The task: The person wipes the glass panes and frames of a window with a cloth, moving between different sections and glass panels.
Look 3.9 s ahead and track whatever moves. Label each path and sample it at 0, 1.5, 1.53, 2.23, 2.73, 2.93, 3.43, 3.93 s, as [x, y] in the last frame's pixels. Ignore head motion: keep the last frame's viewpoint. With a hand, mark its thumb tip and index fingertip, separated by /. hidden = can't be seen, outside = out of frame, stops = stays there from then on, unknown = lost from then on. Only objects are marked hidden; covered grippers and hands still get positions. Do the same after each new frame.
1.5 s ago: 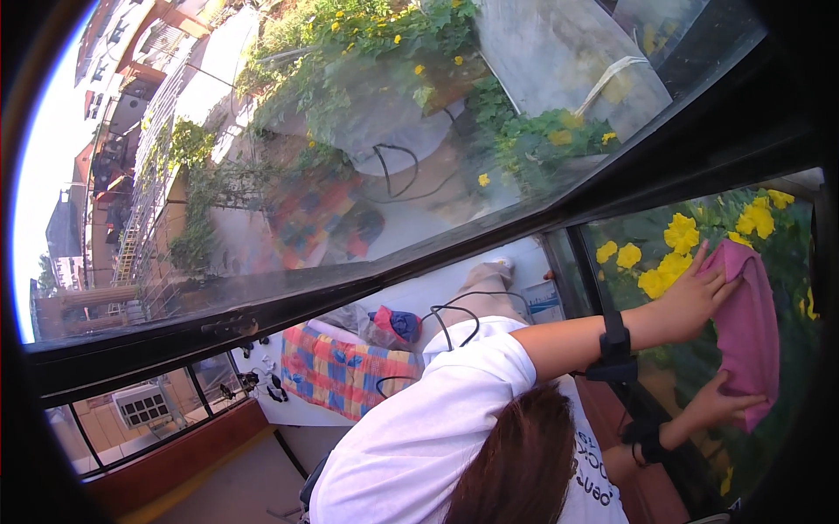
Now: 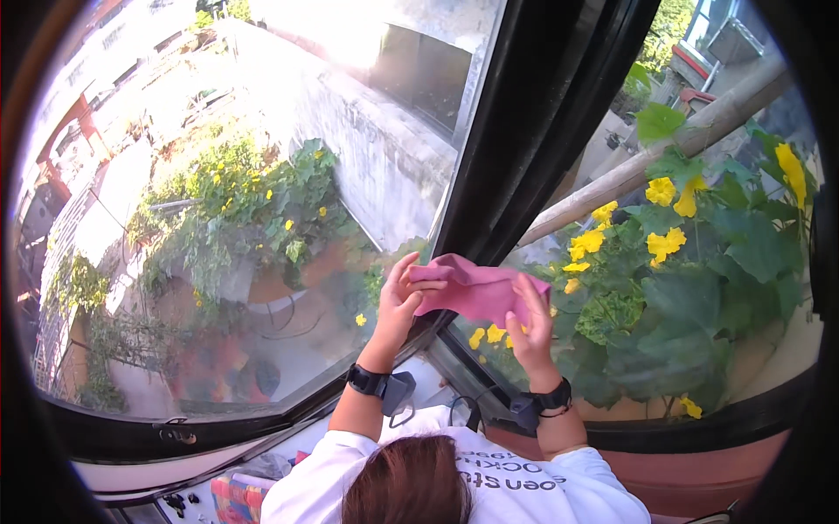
pink cleaning cloth: [478, 291] [421, 285] [422, 285] [395, 309] [371, 329] [353, 340] [317, 366] [308, 383]
black-framed sliding window panel: [249, 223] [249, 223] [249, 223] [248, 145] [222, 144] [192, 150] [142, 223] [126, 296]
left hand: [421, 296]/[423, 255] [365, 291]/[382, 281] [364, 291]/[381, 280] [342, 302]/[357, 293] [313, 320]/[326, 311] [292, 330]/[305, 321] [251, 360]/[259, 350] [258, 390]/[266, 379]
right hand: [510, 315]/[521, 278] [426, 276]/[461, 233] [426, 275]/[460, 232] [423, 264]/[451, 224] [394, 284]/[424, 239] [381, 300]/[406, 248] [347, 339]/[361, 276] [328, 369]/[315, 305]

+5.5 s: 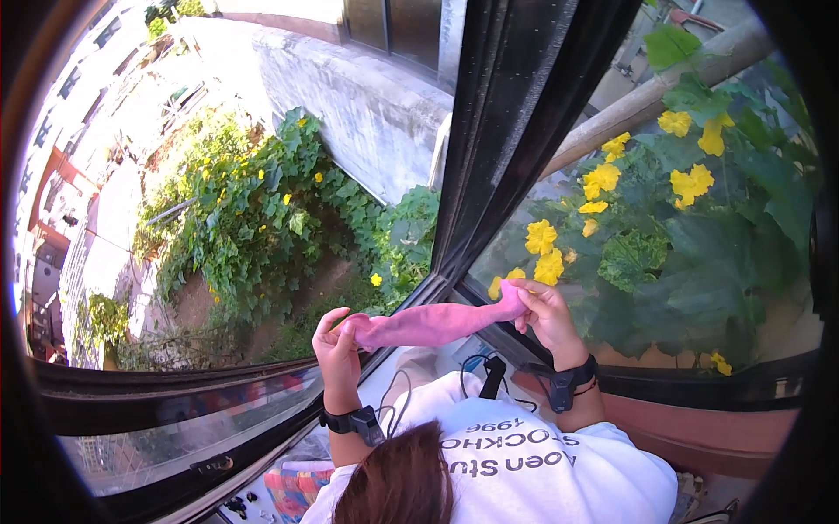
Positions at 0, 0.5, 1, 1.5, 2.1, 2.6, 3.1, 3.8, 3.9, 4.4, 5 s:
pink cleaning cloth: [435, 322] [480, 258] [500, 125] [471, 183] [533, 66] [517, 171] [539, 117] [564, 136] [567, 139] [565, 146] [554, 140]
left hand: [350, 323]/[343, 307] [355, 232]/[362, 212] [428, 115]/[406, 86] [417, 152]/[410, 135] [438, 60]/[440, 50] [465, 154]/[465, 138] [519, 128]/[503, 87] [563, 152]/[539, 111] [570, 158]/[547, 114] [574, 166]/[557, 117] [541, 161]/[522, 112]
right hand: [525, 293]/[509, 285] [560, 297]/[563, 265] [469, 151]/[487, 104] [448, 182]/[449, 152] [508, 88]/[531, 31] [506, 183]/[538, 156] [561, 135]/[633, 120] [592, 161]/[663, 161] [592, 161]/[662, 162] [581, 161]/[651, 159] [574, 167]/[648, 171]

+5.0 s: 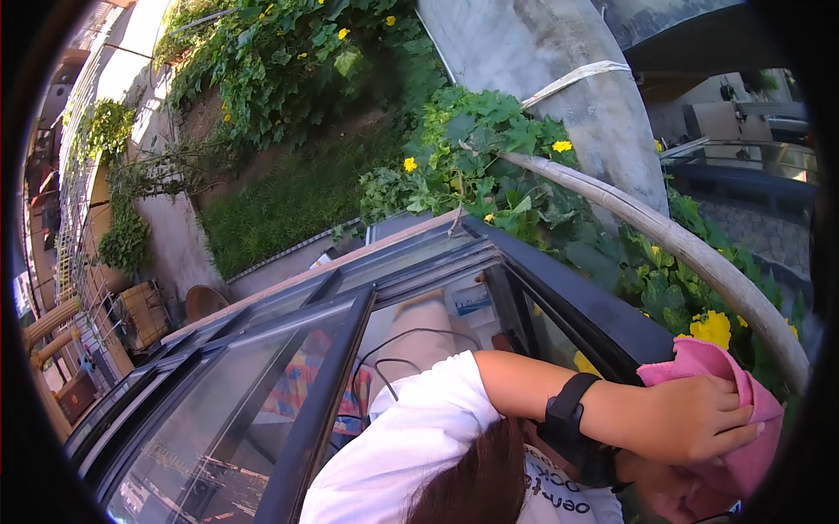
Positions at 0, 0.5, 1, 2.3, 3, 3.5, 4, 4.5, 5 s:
pink cleaning cloth: [734, 413] [597, 333] [625, 353] [624, 368] [610, 348] [699, 431] [697, 404] [709, 405] [711, 390]
left hand: [704, 466]/[753, 414] [598, 304]/[620, 286] [616, 317]/[642, 292] [634, 328]/[654, 293] [622, 301]/[642, 276] [704, 406]/[739, 355] [704, 373]/[729, 347] [708, 390]/[725, 356] [703, 431]/[729, 378]
right hand: [712, 449]/[715, 500] [585, 358]/[624, 382] [604, 371]/[653, 391] [590, 365]/[637, 382] [569, 359]/[629, 375] [664, 461]/[712, 477] [686, 444]/[719, 477] [695, 422]/[714, 480] [706, 416]/[720, 478]

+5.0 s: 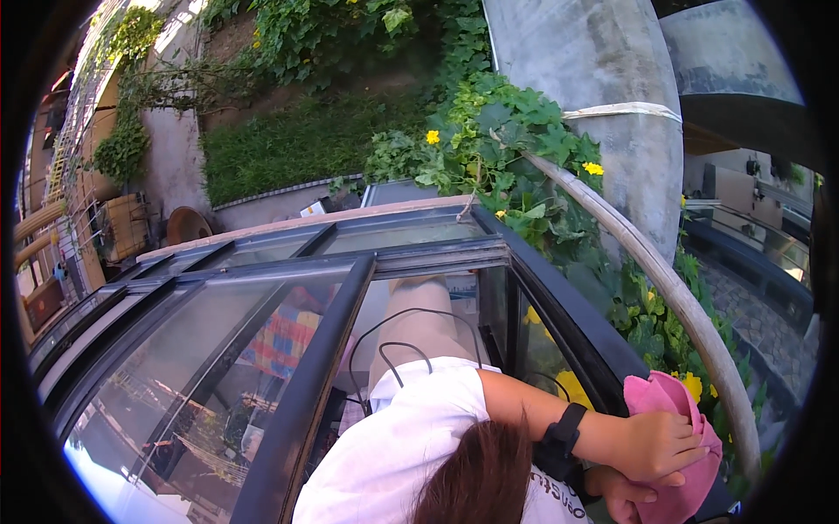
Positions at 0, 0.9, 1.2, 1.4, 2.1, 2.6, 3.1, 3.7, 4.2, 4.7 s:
pink cleaning cloth: [682, 452] [660, 452] [685, 456] [682, 452] [640, 466] [561, 470] [567, 469] [574, 453] [577, 457] [560, 478]
black-framed sliding window panel: [197, 393] [197, 393] [197, 393] [197, 393] [197, 393] [197, 393] hidden [69, 420] hidden hidden
left hand: [666, 485]/[700, 447] [669, 430]/[690, 412] [675, 502]/[722, 472] [674, 479]/[721, 456] [638, 490]/[688, 458] [491, 443]/[516, 429] outside outside outside outside
right hand: [672, 473]/outside [646, 456]/[645, 518] [643, 463]/[647, 523] [643, 458]/[655, 517] [620, 445]/[662, 469] [589, 499]/[614, 477] [579, 483]/[595, 479] [593, 468]/[605, 462] [591, 465]/[601, 460] [568, 486]/[574, 481]

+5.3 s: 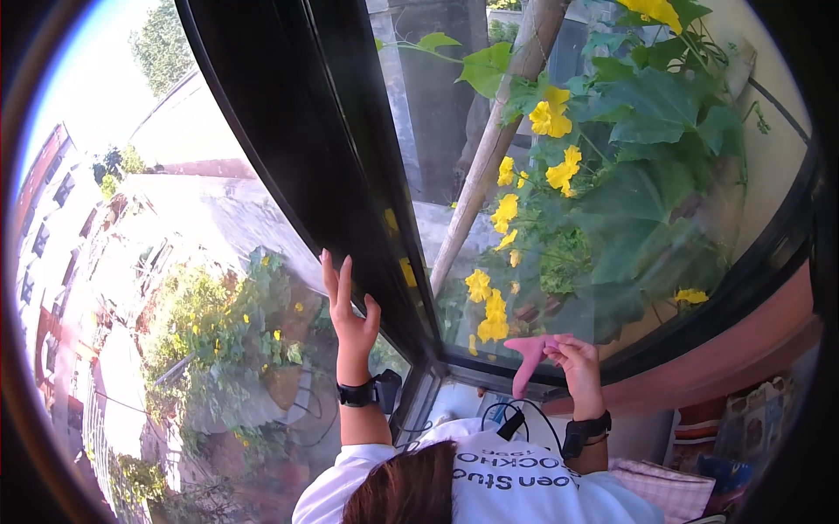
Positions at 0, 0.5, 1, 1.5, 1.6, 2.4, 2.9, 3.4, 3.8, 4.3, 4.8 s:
pink cleaning cloth: [531, 354] [486, 343] [487, 346] [508, 337] [507, 331] [477, 288] [475, 262] [571, 240] [659, 277] [625, 240] [486, 216]
black-framed sliding window panel: [177, 321] [188, 250] stops
left hand: [364, 299]/[350, 259] [391, 314]/[387, 281] [461, 372]/[471, 351] [441, 339]/[446, 346] [435, 335]/[441, 343] [387, 294]/[395, 300] [387, 276]/[378, 244] [529, 259]/[519, 213] [646, 297]/[657, 262] [572, 258]/[573, 221] [448, 261]/[423, 223]
right hand: [563, 344]/[556, 339] [505, 336]/[492, 333] [523, 356]/[510, 327] [574, 342]/[582, 306] [575, 332]/[583, 304] [550, 304]/[562, 267] [503, 302]/[525, 260] [587, 254]/[612, 230] [669, 290]/[701, 277] [651, 269]/[692, 233] [476, 227]/[489, 184]

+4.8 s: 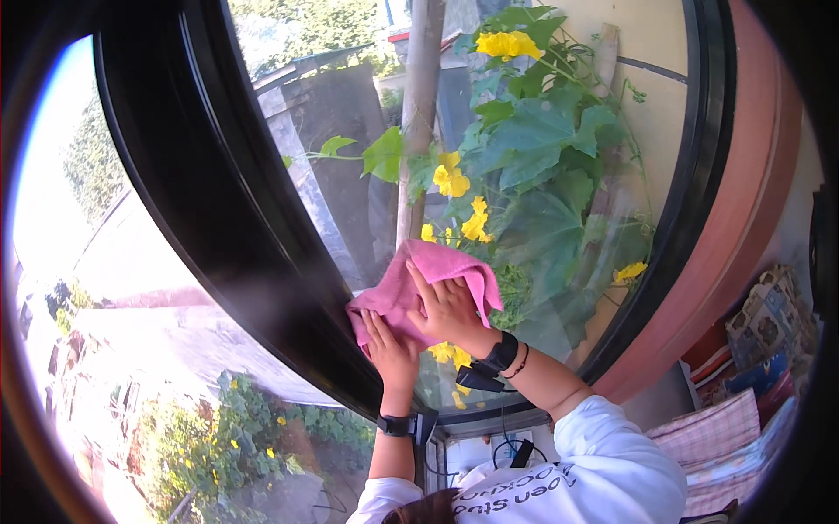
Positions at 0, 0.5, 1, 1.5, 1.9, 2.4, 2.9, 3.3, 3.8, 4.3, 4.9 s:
pink cleaning cloth: [419, 288] [574, 149] [617, 232] [590, 303] [478, 244] [414, 315] [340, 300] [346, 295] [377, 331] [386, 357] [359, 317]
left hand: [402, 337]/[369, 312] [536, 187]/[534, 133] [603, 255]/[613, 216] [551, 331]/[568, 306] [432, 286]/[425, 248] [403, 364]/[387, 333] [360, 319]/[322, 302] [365, 331]/[321, 301] [396, 375]/[360, 343] [390, 393]/[363, 371] [351, 356]/[324, 339]
right hand: [414, 301]/[412, 262] [601, 138]/[640, 109] [626, 248]/[654, 226] [610, 298]/[633, 277] [514, 240]/[532, 196] [411, 335]/[400, 309] [348, 326]/[338, 270] [365, 305]/[355, 259] [377, 332]/[373, 295] [384, 370]/[370, 337] [358, 344]/[338, 302]

